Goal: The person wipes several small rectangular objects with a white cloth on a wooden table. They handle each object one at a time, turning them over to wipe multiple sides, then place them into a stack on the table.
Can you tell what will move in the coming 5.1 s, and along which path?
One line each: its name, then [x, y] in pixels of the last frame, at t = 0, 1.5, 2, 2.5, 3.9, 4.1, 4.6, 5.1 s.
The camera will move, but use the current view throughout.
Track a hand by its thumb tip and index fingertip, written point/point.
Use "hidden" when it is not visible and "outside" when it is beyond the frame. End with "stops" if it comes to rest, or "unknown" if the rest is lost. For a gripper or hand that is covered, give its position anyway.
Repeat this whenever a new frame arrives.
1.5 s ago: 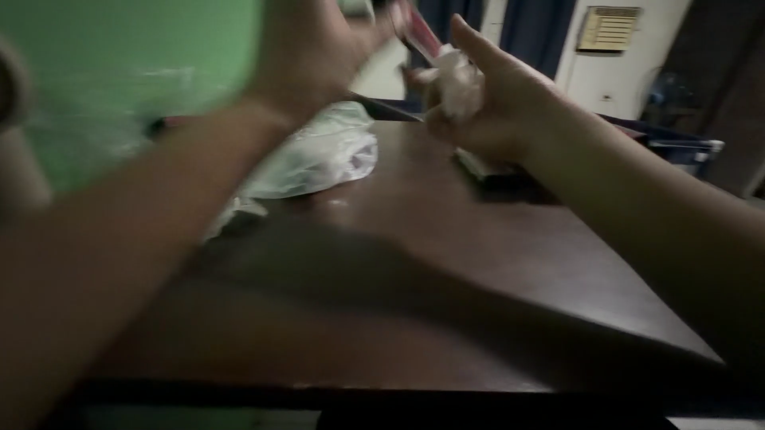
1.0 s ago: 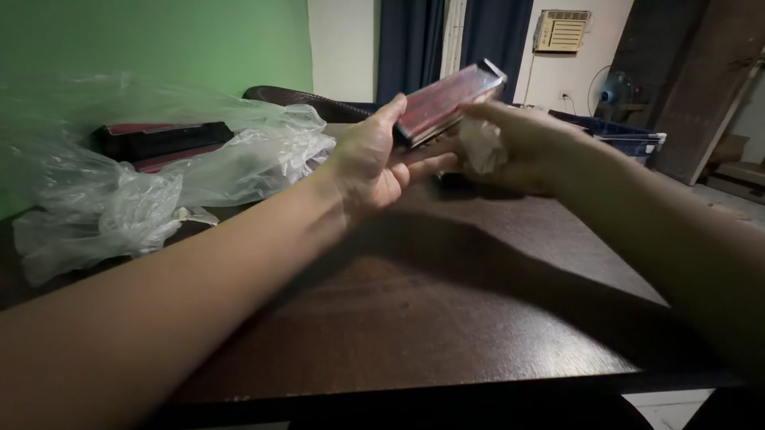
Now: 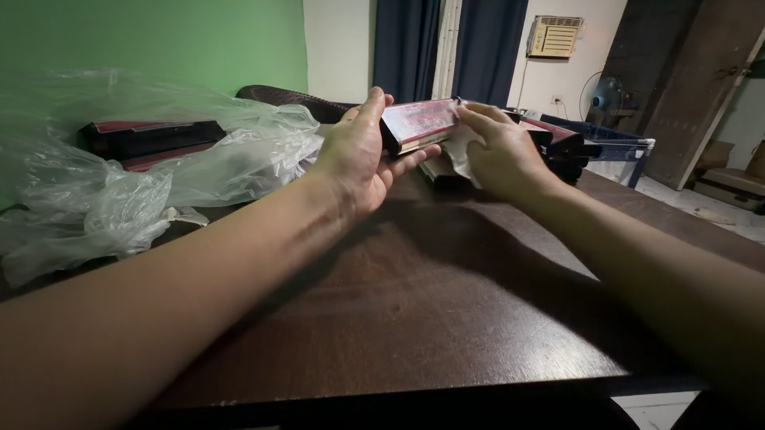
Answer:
red and black rectangular case with clear lid: [423, 124] [436, 123] [445, 107] [429, 103] [420, 135] [425, 125] [426, 113] [454, 123]
white wiping cloth: [464, 149] [455, 161] [478, 133] [457, 147] [411, 176] [459, 133] [443, 137] [495, 109]
left hand: [371, 89]/[394, 100] [433, 106]/[433, 120] [434, 98]/[429, 104] [445, 114]/[429, 96] [370, 130]/[400, 141] [372, 123]/[400, 133] [397, 137]/[409, 121] [412, 144]/[428, 132]
right hand: [476, 143]/[452, 109] [451, 108]/[436, 99] [484, 98]/[475, 79] [449, 103]/[448, 92] [419, 163]/[405, 149] [466, 122]/[469, 109] [454, 122]/[440, 122] [508, 104]/[487, 115]

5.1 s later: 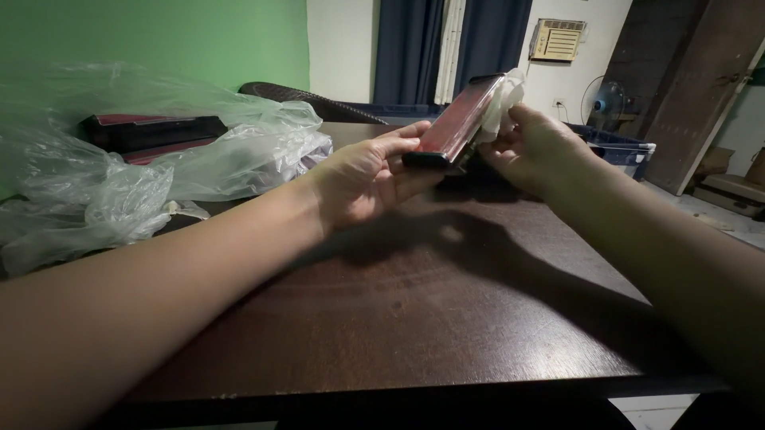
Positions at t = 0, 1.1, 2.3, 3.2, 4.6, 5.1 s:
red and black rectangular case with clear lid: [460, 121] [434, 115] [431, 118] [431, 128] [414, 94] [423, 102]
white wiping cloth: [502, 107] [482, 116] [465, 130] [482, 131] [423, 166] [424, 135]
left hand: [418, 141]/[434, 129] [424, 144]/[412, 131] [435, 151]/[432, 149] [429, 168]/[410, 122] [412, 151]/[381, 84] [430, 180]/[389, 92]
right hand: [515, 103]/[494, 114] [506, 107]/[507, 118] [453, 125]/[450, 124] [462, 121]/[462, 118] [405, 154]/[396, 142] [413, 155]/[414, 118]

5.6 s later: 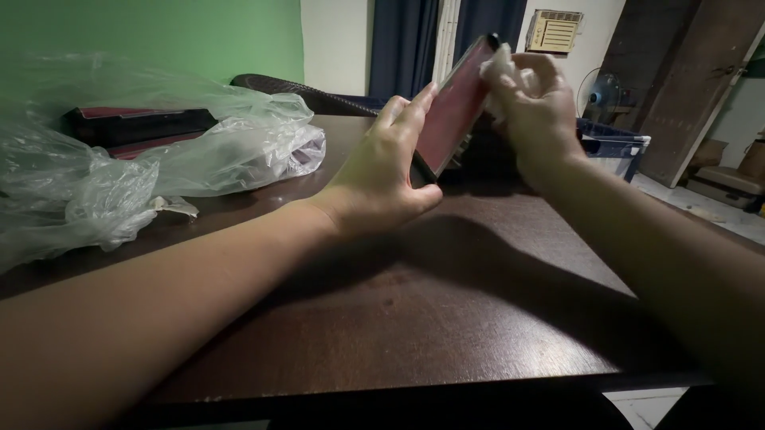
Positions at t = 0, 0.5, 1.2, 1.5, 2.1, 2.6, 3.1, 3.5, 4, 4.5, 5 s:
red and black rectangular case with clear lid: [452, 112] [394, 81] [439, 93] [405, 106] [391, 127] [396, 119] [396, 133] [397, 125] [413, 132] [415, 136] [414, 139]
white wiping cloth: [502, 75] [426, 124] [440, 157] [446, 175] [433, 207] [430, 206] [441, 211] [452, 204] stops
left hand: [435, 187]/[426, 83] [418, 150]/[363, 69] [430, 131]/[424, 92] [402, 92]/[412, 121] [383, 107]/[378, 163] [384, 93]/[406, 128] [374, 97]/[397, 139] [371, 94]/[404, 135] [395, 98]/[406, 140] [395, 106]/[404, 151] [392, 105]/[422, 145]
right hand: [485, 72]/[502, 63] [398, 131]/[404, 123] [427, 142]/[421, 121] [428, 170]/[420, 153] [411, 144]/[400, 109] [402, 128]/[399, 111] [404, 134]/[398, 128] [401, 130]/[406, 133] [418, 131]/[421, 157] [419, 131]/[423, 159] [416, 135]/[423, 169]

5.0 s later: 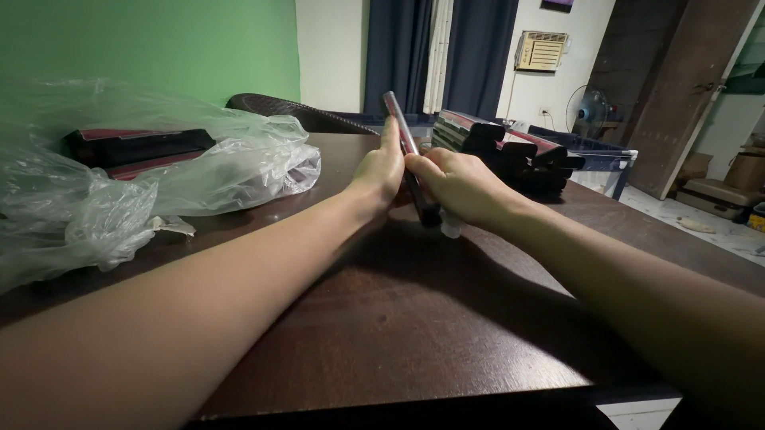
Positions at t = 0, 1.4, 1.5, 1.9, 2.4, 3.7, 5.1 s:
red and black rectangular case with clear lid: [410, 159] [414, 165] [425, 168] [401, 162] [408, 161] [434, 176] [428, 160]
white wiping cloth: [452, 225] [468, 126] [461, 129] [434, 173] [448, 132] hidden [442, 146]
left hand: [388, 126]/[418, 164] [409, 115]/[423, 150] [420, 116]/[437, 153] [391, 110]/[411, 151] [408, 108]/[420, 149] [435, 118]/[446, 155] [423, 108]/[432, 148]
right hand: [412, 156]/[419, 188] [467, 120]/[485, 97] [457, 125]/[469, 110] [410, 188]/[414, 179] [439, 139]/[452, 132] [457, 170]/[450, 168] [439, 154]/[447, 156]

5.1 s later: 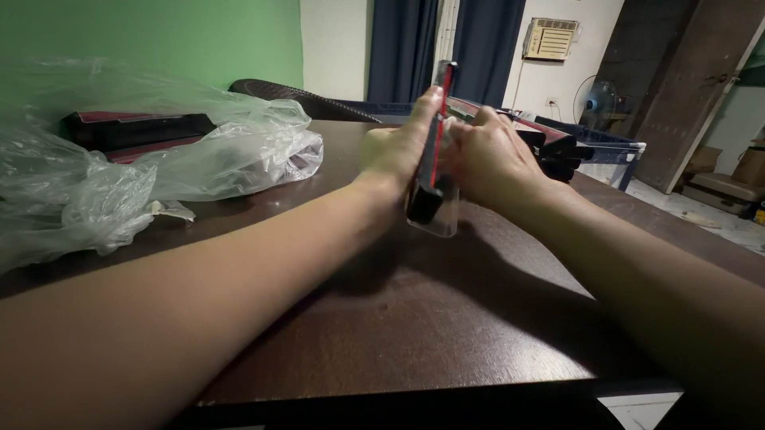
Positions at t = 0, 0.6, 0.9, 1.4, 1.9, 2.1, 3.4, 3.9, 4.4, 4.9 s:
red and black rectangular case with clear lid: [434, 147] [431, 156] [424, 154] [415, 156] [418, 159] [420, 155] [402, 144] [397, 143] [384, 137] [417, 128]
white wiping cloth: [448, 134] [440, 164] [437, 179] hidden hidden hidden [436, 161] [454, 131] [482, 124] [440, 139]
left hand: [431, 94]/[439, 135] [423, 101]/[433, 145] [425, 97]/[431, 144] [408, 99]/[422, 136] [412, 101]/[427, 137] [415, 102]/[429, 140] [394, 91]/[402, 134] [389, 89]/[402, 130] [370, 85]/[386, 128] [419, 81]/[419, 132]
right hand: [445, 142]/[452, 144] [441, 153]/[435, 154] [434, 153]/[430, 155] [430, 168]/[419, 161] [432, 167]/[423, 162] [441, 159]/[429, 152] [436, 162]/[413, 162] [484, 111]/[478, 123] [518, 93]/[507, 107] [448, 129]/[444, 140]

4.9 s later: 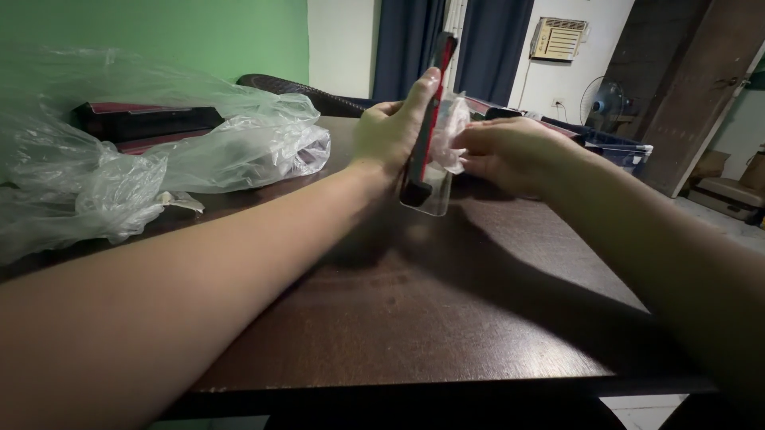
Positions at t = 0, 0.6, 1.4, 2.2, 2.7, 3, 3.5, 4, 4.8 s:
red and black rectangular case with clear lid: [430, 123] [464, 130] [429, 130] [423, 130] [427, 132] [426, 131] [420, 130] [414, 134] [430, 137]
white wiping cloth: [452, 135] [486, 147] [514, 125] [492, 150] [486, 163] [506, 156] [535, 133] [564, 133] [506, 162]
left hand: [434, 75]/[431, 128] [475, 86]/[463, 136] [428, 80]/[434, 121] [414, 71]/[434, 111] [421, 75]/[432, 120] [418, 76]/[431, 120] [412, 76]/[421, 121] [405, 81]/[413, 125] [426, 83]/[433, 134]
right hand: [460, 126]/[456, 137] [483, 125]/[486, 149] [543, 97]/[533, 111] [474, 118]/[457, 122] [445, 133]/[456, 132] [481, 115]/[483, 117] [530, 94]/[527, 97] [582, 87]/[574, 99] [485, 129]/[480, 127]

